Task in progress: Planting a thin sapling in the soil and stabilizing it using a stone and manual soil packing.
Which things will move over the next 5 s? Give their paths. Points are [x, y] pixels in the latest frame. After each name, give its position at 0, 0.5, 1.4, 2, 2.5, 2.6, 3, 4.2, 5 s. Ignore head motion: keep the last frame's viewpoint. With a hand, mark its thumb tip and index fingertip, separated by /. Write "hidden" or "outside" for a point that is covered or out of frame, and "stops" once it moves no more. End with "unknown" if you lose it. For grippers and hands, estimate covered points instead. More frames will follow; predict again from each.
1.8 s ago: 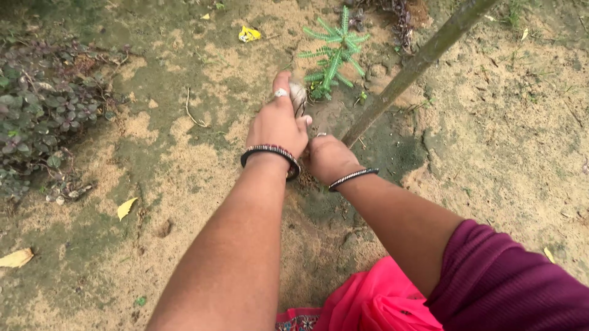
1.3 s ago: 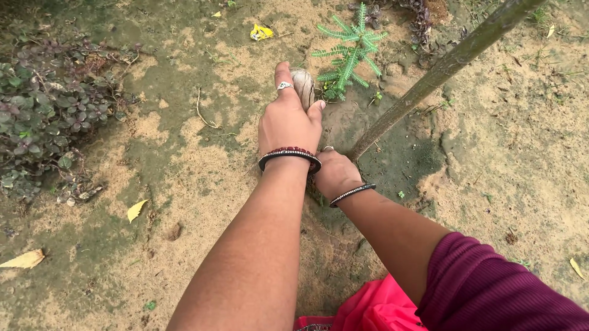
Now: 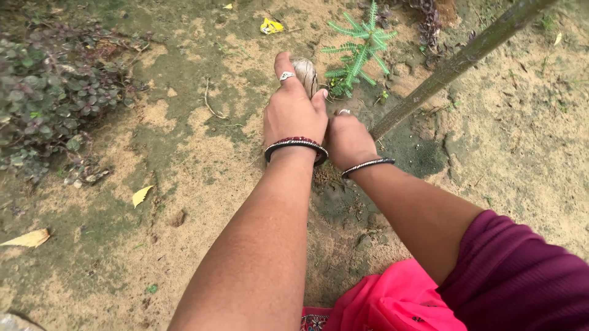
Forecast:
small hand trowel with wooden handle: [306, 81] [132, 96] [116, 296] stops
long-handled hoe with wide pale blade: hidden outside outside outside outside outside [52, 181] stops
small weed with thin roots: [295, 156] [257, 109] hidden hidden hidden outside outside outside [70, 249]
left hand: [320, 94]/[276, 54] [164, 96]/[74, 94] outside outside outside outside outside outside outside
right hand: [329, 135]/[329, 129] [260, 100]/[254, 97] [101, 223]/[101, 223] [56, 210]/[51, 212] [32, 214]/[25, 218] [17, 229]/outside outside outside [77, 226]/[70, 228]

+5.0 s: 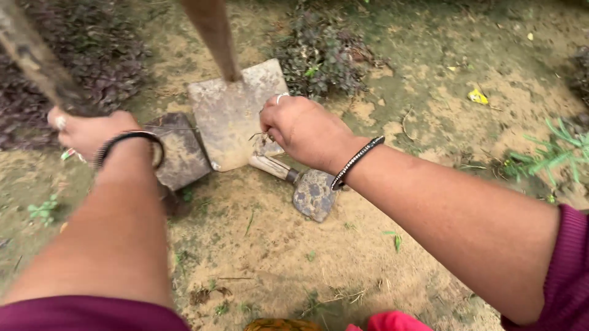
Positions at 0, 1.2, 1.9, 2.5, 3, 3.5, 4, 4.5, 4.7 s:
small hand trowel with wooden handle: [296, 180] [526, 102] outside outside [588, 94] [586, 94] outside [586, 97] [581, 107]
green fern-like plant: [550, 156] [550, 156] [550, 156] [550, 156] [550, 156] [576, 153] [570, 156] [576, 157] [580, 157]
left hand: [110, 126]/[59, 111] [446, 110]/[418, 98] outside/[579, 125] [543, 128]/[515, 116] [544, 137]/[521, 123] [547, 128]/[526, 120] [557, 128]/[533, 118] [551, 138]/[529, 125] [545, 143]/[527, 128]
right hand: [274, 131]/[269, 130] [557, 141]/[545, 138] outside outside [531, 177]/[527, 172] [532, 182]/[516, 176] [532, 189]/[515, 181] [536, 187]/[517, 182] [540, 188]/[523, 184]

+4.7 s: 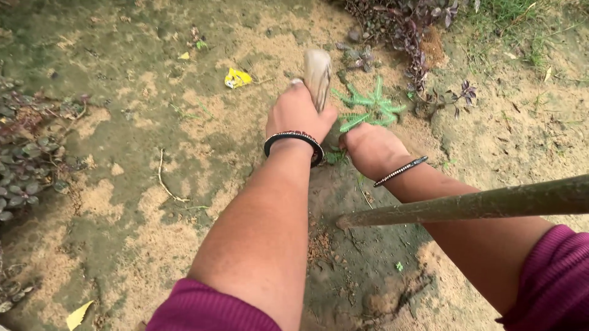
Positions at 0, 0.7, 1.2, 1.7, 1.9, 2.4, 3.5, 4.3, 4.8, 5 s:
small hand trowel with wooden handle: [318, 85] [299, 66] [291, 75] [291, 69] [312, 70] [316, 66] [303, 39] [315, 47] [316, 53] [317, 56]
green fern-like plant: [368, 110] [402, 93] [324, 128] [320, 127] [354, 95] [423, 36] [339, 96] [355, 88] [351, 90] [355, 86]
left hand: [330, 110]/[305, 97] [323, 92]/[296, 87] [307, 90]/[280, 90] [311, 89]/[283, 86] [329, 89]/[302, 87] [331, 97]/[302, 85] [335, 60]/[299, 61] [338, 72]/[307, 66] [339, 75]/[308, 73] [339, 73]/[310, 73]
right hand: [360, 148]/[345, 149] [382, 125]/[375, 125] [322, 171]/[306, 165] [325, 158]/[314, 155] [342, 136]/[336, 134] [394, 62]/[396, 74] [341, 131]/[332, 126] [342, 124]/[335, 120] [344, 127]/[342, 126] [344, 126]/[343, 121]

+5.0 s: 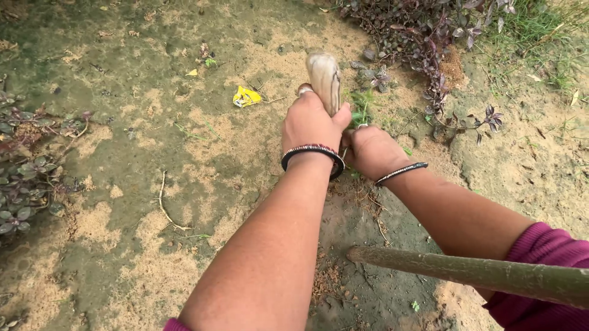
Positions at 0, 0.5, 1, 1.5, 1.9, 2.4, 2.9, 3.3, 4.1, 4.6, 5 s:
small hand trowel with wooden handle: [325, 85] [308, 75] [309, 76] [327, 82] [343, 78] [347, 83] [383, 102] [379, 108] [346, 84] [325, 88] [328, 113]
green fern-like plant: [363, 110] [354, 110] [353, 116] [356, 122] [388, 105] [381, 128] [413, 130] [404, 137] [426, 135] [367, 142] [376, 157]
left hand: [348, 103]/[316, 101] [335, 96]/[304, 99] [336, 96]/[303, 95] [347, 108]/[318, 102] [360, 102]/[329, 98] [367, 111]/[336, 104] [395, 128]/[366, 119] [391, 133]/[362, 121] [366, 112]/[337, 104] [339, 123]/[311, 109] [335, 144]/[312, 129]
right hand: [350, 153]/[349, 147] [345, 150]/[335, 143] [351, 155]/[342, 146] [354, 166]/[336, 155] [385, 146]/[367, 134] [375, 164]/[360, 154] [385, 180]/[386, 167] [400, 182]/[387, 174] [402, 175]/[399, 159] [370, 182]/[354, 170] [382, 201]/[365, 188]

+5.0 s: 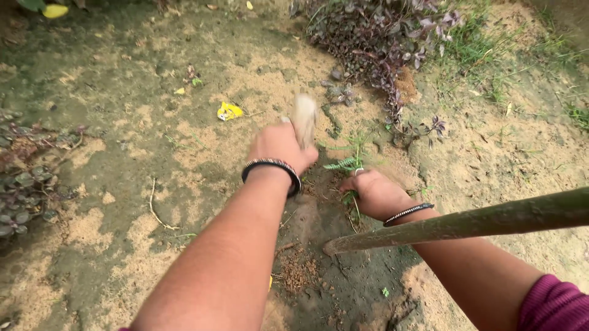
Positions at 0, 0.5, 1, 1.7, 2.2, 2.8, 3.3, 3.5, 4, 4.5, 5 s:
small hand trowel with wooden handle: [305, 123] [306, 134] [297, 123] [356, 116] [397, 123] [409, 147] [382, 135] [400, 142] [355, 168] [308, 194] [333, 269]
green fern-like plant: [350, 162] [329, 163] [310, 178] [432, 149] [428, 163] [421, 172] [486, 163] [506, 146] [514, 146] [460, 167] [439, 235]
left hand: [313, 149]/[292, 137] [315, 167]/[293, 149] [310, 152]/[288, 141] [367, 148]/[343, 136] [408, 150]/[383, 137] [414, 170]/[395, 156] [399, 157]/[373, 148] [417, 168]/[388, 153] [367, 153]/[348, 152] [322, 222]/[292, 214] [359, 280]/[330, 284]
right hand: [359, 200]/[342, 190] [345, 199]/[323, 192] [325, 208]/[303, 210] [426, 187]/[410, 175] [410, 201]/[406, 184] [414, 205]/[408, 202] [456, 194]/[445, 185] [474, 186]/[462, 175] [495, 191]/[475, 181] [449, 211]/[425, 195] [414, 207]/[376, 210]

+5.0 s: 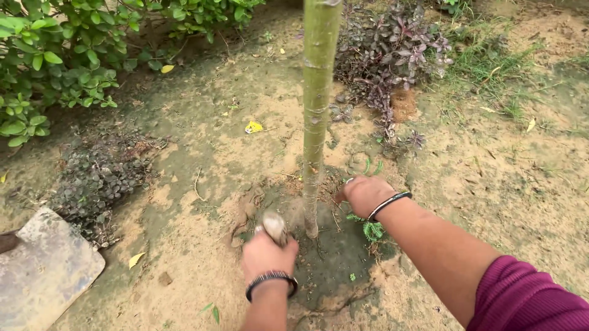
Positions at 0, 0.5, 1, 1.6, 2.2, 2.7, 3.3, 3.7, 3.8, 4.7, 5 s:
small hand trowel with wooden handle: [275, 229] [353, 216] [326, 193] [332, 202] [342, 195] [350, 190] [322, 176] [327, 182] [331, 190] [333, 205] [333, 207]
green fern-like plant: [372, 221] [369, 199] [367, 194] [388, 220] [516, 244] stops
left hand: [292, 240]/[274, 240] [370, 226]/[348, 229] [347, 196]/[325, 208] [352, 204]/[330, 216] [356, 202]/[324, 183] [367, 196]/[345, 177] [344, 170]/[312, 169] [344, 193]/[327, 203] [347, 201]/[328, 208] [350, 215]/[324, 213] [354, 218]/[334, 228]
right hand: [363, 198]/[337, 200] [390, 254]/[353, 198] [384, 246]/[345, 196] [391, 213]/[384, 214] [422, 208]/[396, 201] [379, 201]/[371, 196] [347, 210]/[344, 187] [345, 208]/[348, 197] [347, 206]/[347, 200] [352, 220]/[353, 217] [361, 228]/[360, 222]

